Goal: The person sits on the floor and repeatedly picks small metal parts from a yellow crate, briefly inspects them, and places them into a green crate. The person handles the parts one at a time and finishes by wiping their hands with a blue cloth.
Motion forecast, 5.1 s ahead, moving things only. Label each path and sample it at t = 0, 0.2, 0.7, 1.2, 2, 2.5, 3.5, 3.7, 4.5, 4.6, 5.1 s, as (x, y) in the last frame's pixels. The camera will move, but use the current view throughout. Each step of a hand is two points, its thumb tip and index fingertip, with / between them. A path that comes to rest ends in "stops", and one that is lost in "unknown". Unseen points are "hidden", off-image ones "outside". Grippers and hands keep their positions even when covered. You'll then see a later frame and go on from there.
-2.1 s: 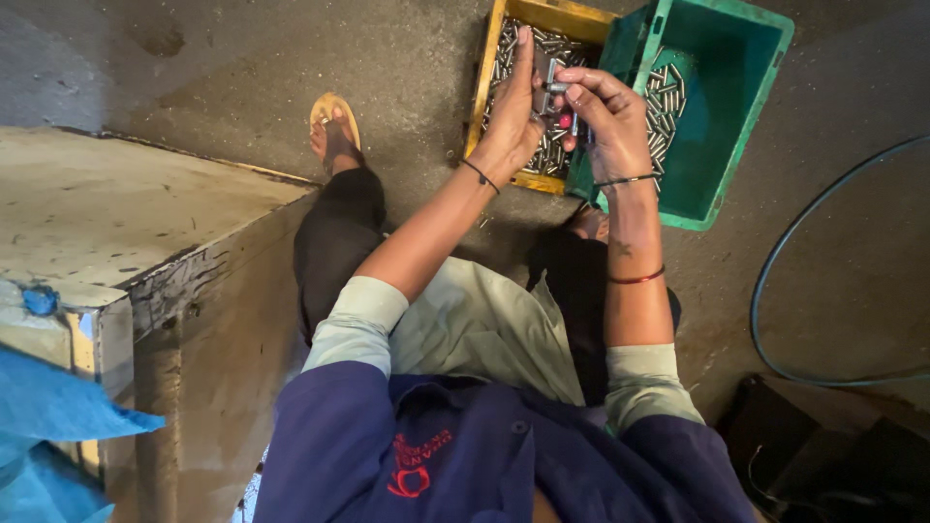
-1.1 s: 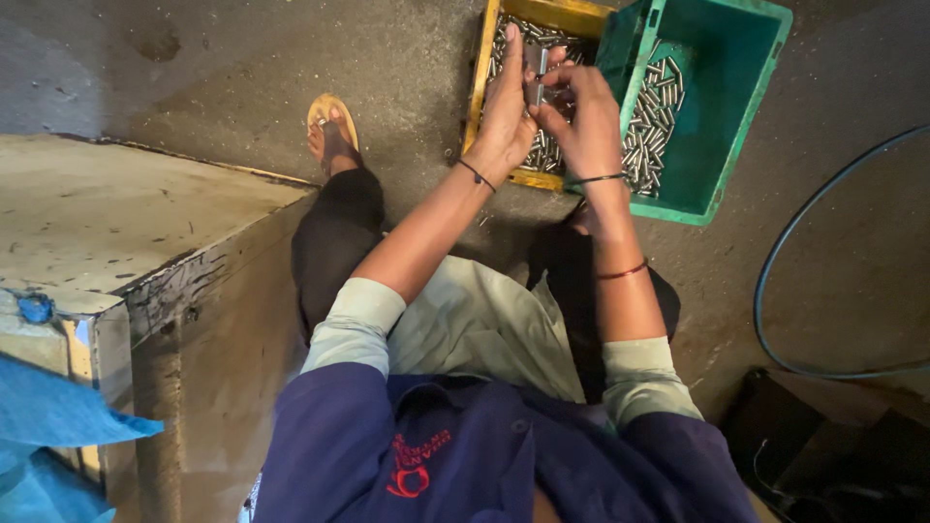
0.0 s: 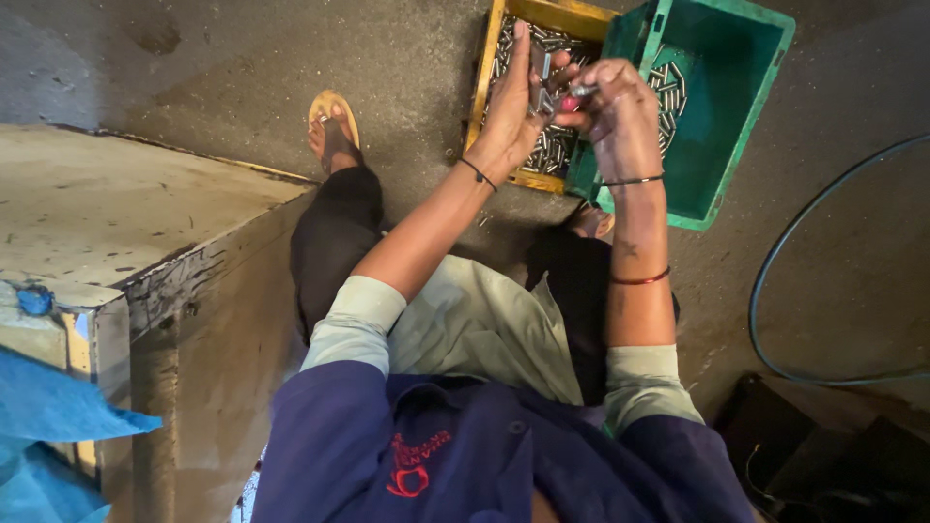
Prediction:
slotted metal gauge plate: (539, 80) (537, 75) (539, 71) (547, 85) (542, 76) (549, 80) (553, 81) (557, 87) (546, 86) (548, 88) (538, 76)
left hand: (516, 34)/(553, 58) (513, 27)/(560, 52) (511, 29)/(560, 56) (528, 39)/(571, 67) (516, 28)/(568, 50) (524, 31)/(569, 57) (531, 37)/(579, 51) (539, 37)/(587, 56) (529, 32)/(579, 59) (531, 35)/(578, 61) (512, 29)/(578, 40)
right hand: (605, 75)/(592, 82) (546, 103)/(565, 87) (543, 116)/(557, 90) (578, 77)/(560, 82) (553, 98)/(569, 82) (581, 83)/(571, 74) (563, 90)/(573, 72) (566, 94)/(581, 78) (557, 95)/(556, 80) (558, 94)/(556, 79) (550, 91)/(568, 86)

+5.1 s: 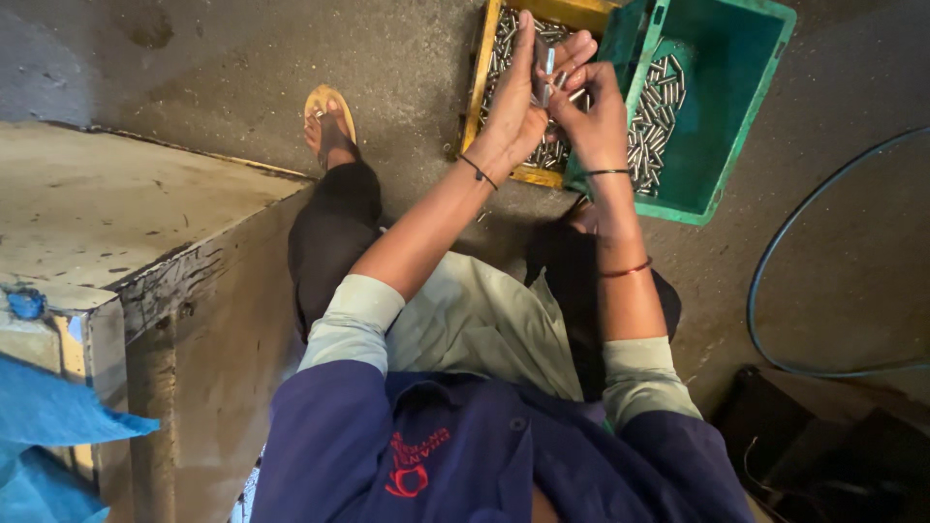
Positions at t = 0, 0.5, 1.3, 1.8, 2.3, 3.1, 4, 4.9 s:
slotted metal gauge plate: (542, 71) (551, 79) (560, 66) (545, 68) (553, 79) (540, 77) (533, 83) (539, 87)
left hand: (517, 23)/(583, 36) (534, 26)/(583, 53) (537, 33)/(576, 50) (524, 30)/(561, 57) (534, 28)/(573, 65) (522, 37)/(537, 61) (521, 40)/(532, 73) (525, 43)/(533, 83)
right hand: (554, 87)/(572, 82) (587, 77)/(574, 77) (536, 111)/(550, 80) (581, 87)/(572, 73) (568, 87)/(568, 73) (683, 68)/(677, 64) (591, 138)/(611, 104) (595, 148)/(604, 120)

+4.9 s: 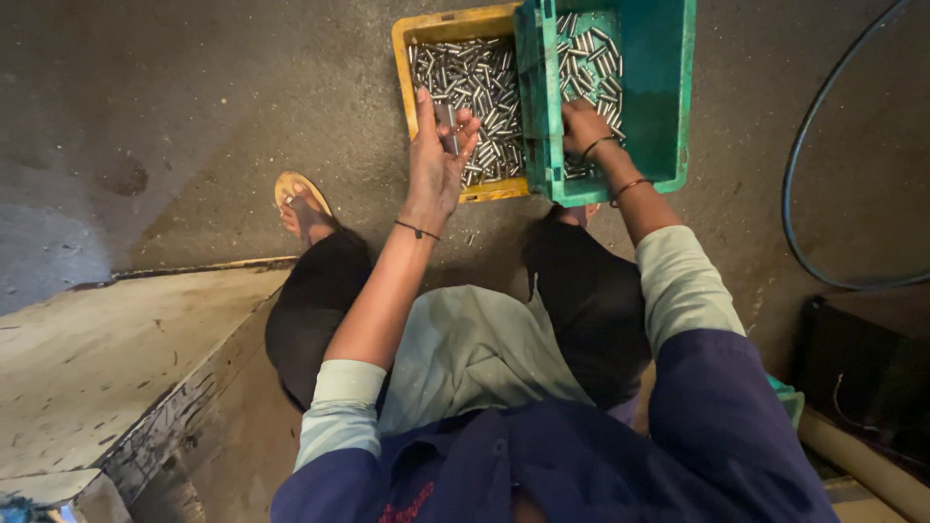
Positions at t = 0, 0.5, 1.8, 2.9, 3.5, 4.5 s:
slotted metal gauge plate: (446, 128) (444, 123) (490, 65) (472, 106) (452, 118) (466, 102)
handful of steel pins: hidden (642, 72) (543, 81) (492, 114) (467, 122) (486, 112)
left hand: (415, 95)/(440, 125) (417, 94)/(439, 125) (461, 84)/(491, 78) (434, 81)/(472, 99) (422, 69)/(465, 96) (426, 73)/(478, 87)
right hand: (553, 137)/(552, 108) (651, 55)/(649, 50) (592, 44)/(554, 57) (479, 123)/(480, 103) (473, 121)/(465, 110) (485, 110)/(486, 110)

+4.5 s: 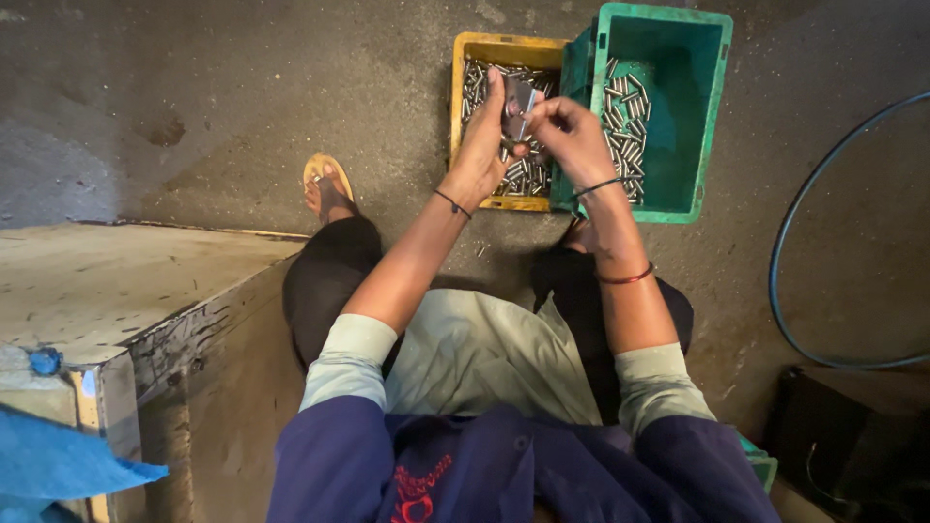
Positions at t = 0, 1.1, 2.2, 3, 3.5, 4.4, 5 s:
blue cloth: (55, 468) (55, 468) (55, 468) (58, 383) hidden hidden outside
left hand: (489, 75)/(529, 98) (473, 72)/(502, 109) (589, 86)/(609, 80) outside (522, 169)/outside (230, 127)/(381, 44) (593, 320)/(569, 167)
right hand: (533, 118)/(533, 120) (555, 116)/(544, 115) (664, 113)/(672, 102) (553, 110)/(552, 83) (563, 192)/(523, 41) (454, 307)/(507, 202) (596, 220)/(591, 136)

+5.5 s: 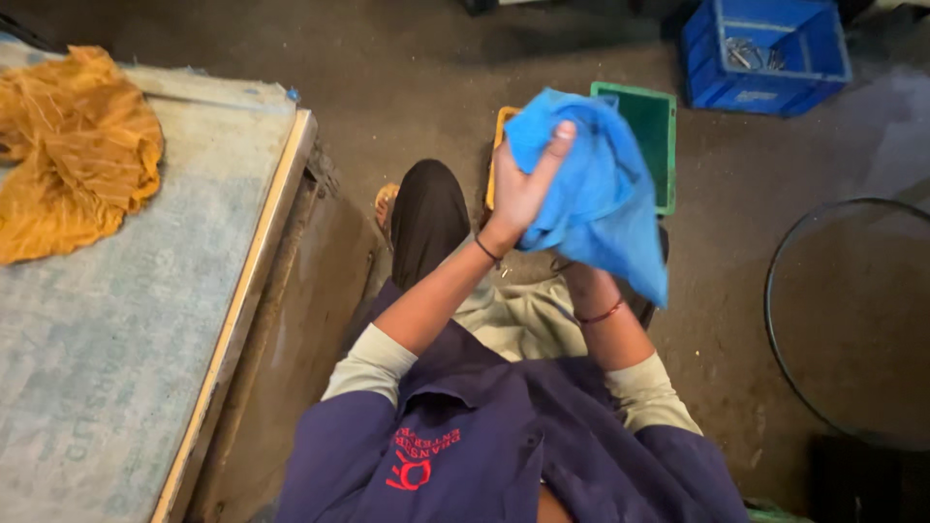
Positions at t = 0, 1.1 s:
blue cloth: (589, 182) (572, 135)
left hand: (563, 138)/(560, 122) (571, 204)/(588, 160)
right hand: (558, 182)/(547, 158) (615, 138)/(615, 127)

